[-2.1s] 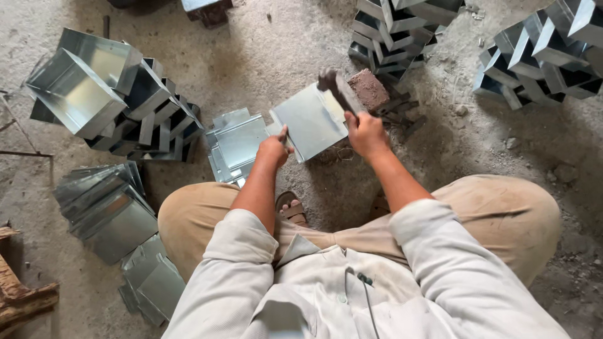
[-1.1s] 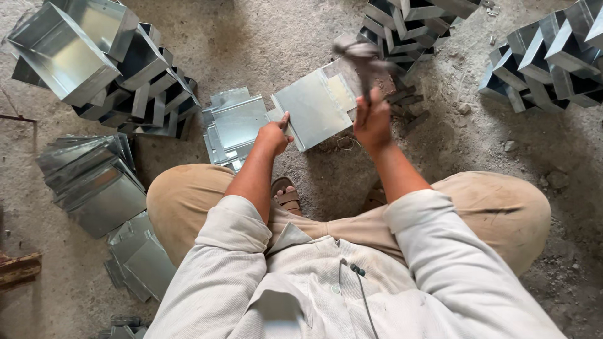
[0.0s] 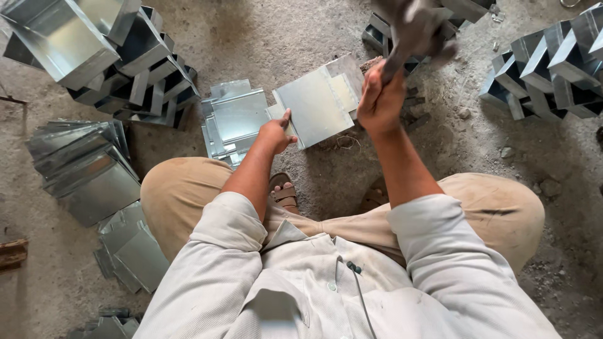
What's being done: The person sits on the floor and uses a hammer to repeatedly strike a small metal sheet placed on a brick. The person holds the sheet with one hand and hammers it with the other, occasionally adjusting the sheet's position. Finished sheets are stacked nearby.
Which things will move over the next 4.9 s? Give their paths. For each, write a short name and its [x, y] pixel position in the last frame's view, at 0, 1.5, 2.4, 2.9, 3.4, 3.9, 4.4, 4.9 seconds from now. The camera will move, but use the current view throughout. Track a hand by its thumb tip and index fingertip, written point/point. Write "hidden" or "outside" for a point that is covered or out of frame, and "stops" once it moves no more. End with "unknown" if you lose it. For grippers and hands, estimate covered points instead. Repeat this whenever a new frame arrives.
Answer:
ball-peen hammer: [403, 45] [388, 37] [501, 105] [461, 103] [358, 100] [436, 110] [466, 83] [437, 50]
flat notched metal sheet: [314, 106] [286, 93] [302, 93] [300, 98] [294, 90] [299, 88] [300, 89] [305, 87]
left hand: [296, 141]/[288, 107] [255, 81]/[253, 84] [287, 87]/[250, 73] [276, 106]/[266, 105] [276, 108]/[254, 107] [279, 105]/[257, 102] [280, 104]/[258, 103] [284, 104]/[259, 98]
right hand: [374, 78]/[372, 81] [374, 83]/[374, 93] [442, 117]/[443, 109] [410, 107]/[418, 107] [361, 122]/[367, 124] [409, 132]/[399, 111] [422, 122]/[409, 105] [412, 91]/[407, 101]

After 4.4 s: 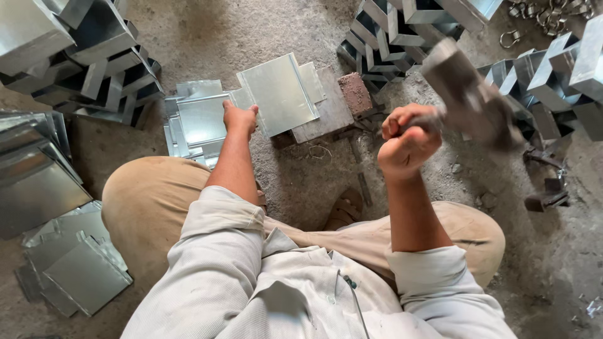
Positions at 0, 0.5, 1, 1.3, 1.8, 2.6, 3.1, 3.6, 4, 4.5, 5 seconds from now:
ball-peen hammer: [450, 111] [429, 79] [365, 85] [447, 133] [507, 99] [356, 118] [480, 138] [530, 71] [341, 104] [334, 123] [425, 118]
flat notched metal sheet: [278, 95] [281, 93] [283, 95] [283, 93] [284, 98] [286, 102] [287, 104] [286, 102] [292, 105] [291, 106] [294, 110]
left hand: [256, 107]/[232, 103] [259, 108]/[232, 98] [260, 108]/[236, 102] [260, 109]/[236, 104] [261, 110]/[238, 107] [263, 117]/[240, 112] [264, 116]/[240, 111] [263, 116]/[240, 111] [269, 121]/[243, 117] [269, 123]/[244, 117] [269, 129]/[245, 118]
right hand: [412, 140]/[397, 124] [406, 112]/[395, 120] [361, 115]/[363, 127] [399, 138]/[390, 133] [434, 112]/[422, 106] [340, 133]/[346, 137] [410, 121]/[408, 109] [444, 86]/[429, 94] [343, 120]/[351, 123] [343, 133]/[352, 139] [387, 128]/[382, 123]

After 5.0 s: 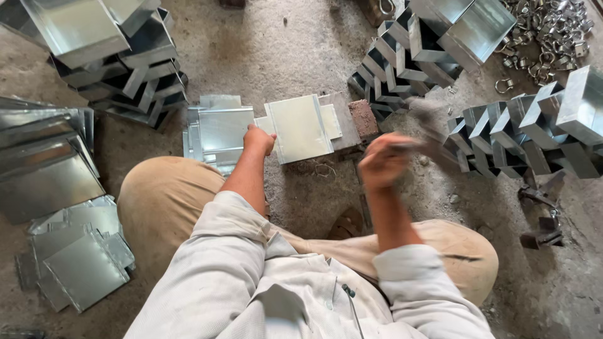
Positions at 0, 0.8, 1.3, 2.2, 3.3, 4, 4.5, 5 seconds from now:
ball-peen hammer: [419, 143] [339, 138] [372, 126] [373, 95] [339, 127] [360, 103] [340, 127] [394, 113]
left hand: [273, 142]/[252, 130] [281, 137]/[243, 115] [280, 140]/[244, 117] [280, 143]/[245, 117] [280, 144]/[244, 116] [280, 148]/[246, 118] [278, 149]/[246, 117] [279, 150]/[255, 118]
right hand: [386, 148]/[382, 144] [342, 150]/[351, 154] [349, 139]/[354, 140] [369, 133]/[372, 137] [348, 145]/[353, 144] [358, 141]/[362, 132] [344, 157]/[350, 147] [369, 129]/[376, 118]

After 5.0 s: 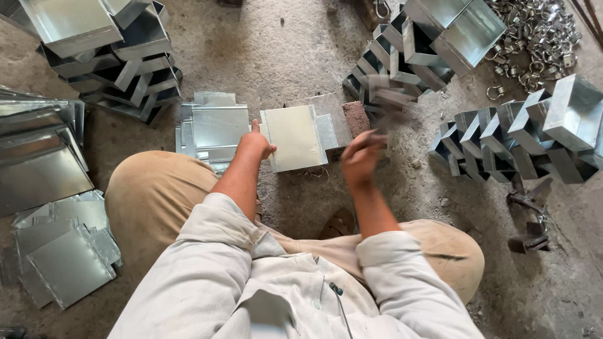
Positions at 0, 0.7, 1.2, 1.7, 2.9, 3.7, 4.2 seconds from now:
ball-peen hammer: [386, 115] [327, 126] [434, 127] [447, 78] [342, 126] [325, 122] [471, 121]
flat notched metal sheet: [294, 138] [292, 137] [289, 139] [292, 142] [287, 144] [285, 151] [324, 101]
left hand: [274, 151]/[250, 119] [272, 150]/[250, 117] [270, 152]/[251, 119] [272, 155]/[252, 121] [266, 150]/[228, 116] [264, 155]/[236, 151] [293, 110]/[294, 108]
right hand: [362, 130]/[369, 120] [337, 149]/[343, 139] [368, 124]/[380, 117] [389, 111]/[392, 111] [338, 152]/[340, 151] [328, 153]/[334, 146] [458, 138]/[427, 133]

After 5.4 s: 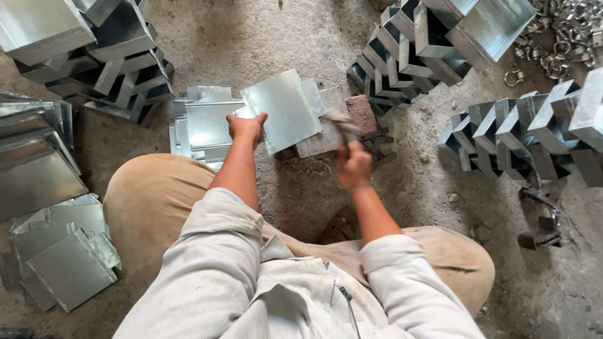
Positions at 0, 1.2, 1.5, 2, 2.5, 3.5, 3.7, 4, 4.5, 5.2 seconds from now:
ball-peen hammer: [343, 133] [339, 132] [447, 121] [432, 108] [387, 103] [339, 138] [380, 109] [363, 136] [407, 149] [333, 134]
flat notched metal sheet: [282, 111] [283, 114] [286, 115] [291, 121] [291, 119] [292, 124] [291, 129] [292, 127] [291, 130] [291, 131]
left hand: [267, 116]/[233, 117] [268, 118]/[242, 120] [270, 119]/[245, 120] [271, 124]/[246, 123] [273, 123]/[251, 123] [273, 127]/[252, 129] [273, 127]/[252, 130] [272, 128]/[252, 130] [272, 130]/[252, 133] [273, 131]/[255, 138]
right hand: [340, 147]/[343, 157] [343, 141]/[348, 153] [422, 147]/[404, 137] [421, 141]/[396, 139] [391, 137]/[375, 140] [342, 143]/[347, 158] [380, 134]/[371, 149] [353, 138]/[348, 146] [394, 161]/[388, 146] [335, 145]/[342, 158]

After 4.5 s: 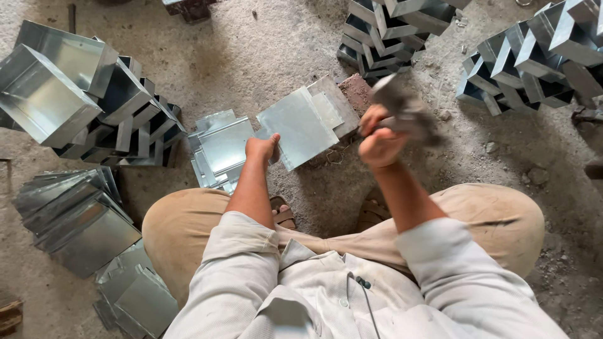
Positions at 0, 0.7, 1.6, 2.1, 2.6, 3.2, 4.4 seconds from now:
ball-peen hammer: [398, 119] [332, 122] [418, 64] [361, 74] [336, 89] [338, 84] [341, 66]
left hand: [278, 136]/[262, 143] [280, 135]/[267, 148] [282, 135]/[270, 150] [282, 138]/[269, 156] [282, 138]/[267, 156] [284, 137]/[256, 143] [284, 139]/[267, 155]
right hand: [385, 136]/[379, 121] [336, 131]/[349, 141] [395, 100]/[383, 107] [359, 105]/[365, 122] [338, 112]/[347, 121] [343, 111]/[351, 120] [342, 93]/[351, 102]

